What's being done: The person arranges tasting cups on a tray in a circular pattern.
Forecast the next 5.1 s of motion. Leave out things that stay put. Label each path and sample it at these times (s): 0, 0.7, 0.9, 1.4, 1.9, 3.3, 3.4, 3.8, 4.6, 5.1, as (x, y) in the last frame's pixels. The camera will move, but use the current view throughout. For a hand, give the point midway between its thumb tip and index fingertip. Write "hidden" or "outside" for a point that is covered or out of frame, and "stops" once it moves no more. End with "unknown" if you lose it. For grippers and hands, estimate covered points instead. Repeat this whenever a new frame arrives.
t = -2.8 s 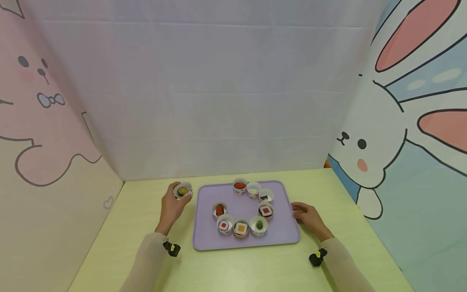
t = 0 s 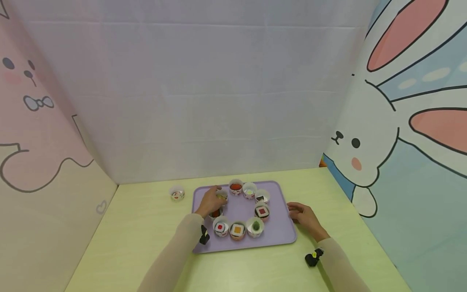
paper cup with yellow-green food: (221, 196) (220, 198) (220, 198) (220, 200) (219, 200) (213, 202) stops
left hand: (223, 195) (223, 197) (223, 197) (223, 198) (221, 199) (200, 185) (196, 184) (180, 180) (175, 187) (178, 190)

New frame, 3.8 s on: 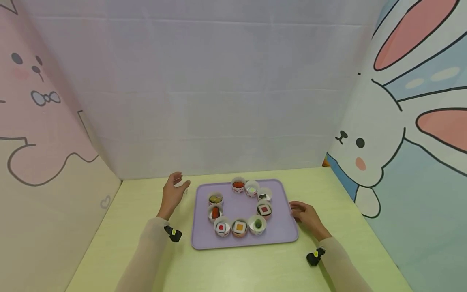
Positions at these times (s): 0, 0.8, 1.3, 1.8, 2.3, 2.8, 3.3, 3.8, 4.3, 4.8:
paper cup with white and pink food: (179, 190) (179, 190) (180, 189) (180, 189) (180, 190) (179, 189) (181, 183) (192, 177) (204, 176) (215, 177)
left hand: (184, 177) (178, 184) (181, 186) (179, 187) (179, 189) (179, 187) (181, 181) (193, 175) (205, 174) (216, 176)

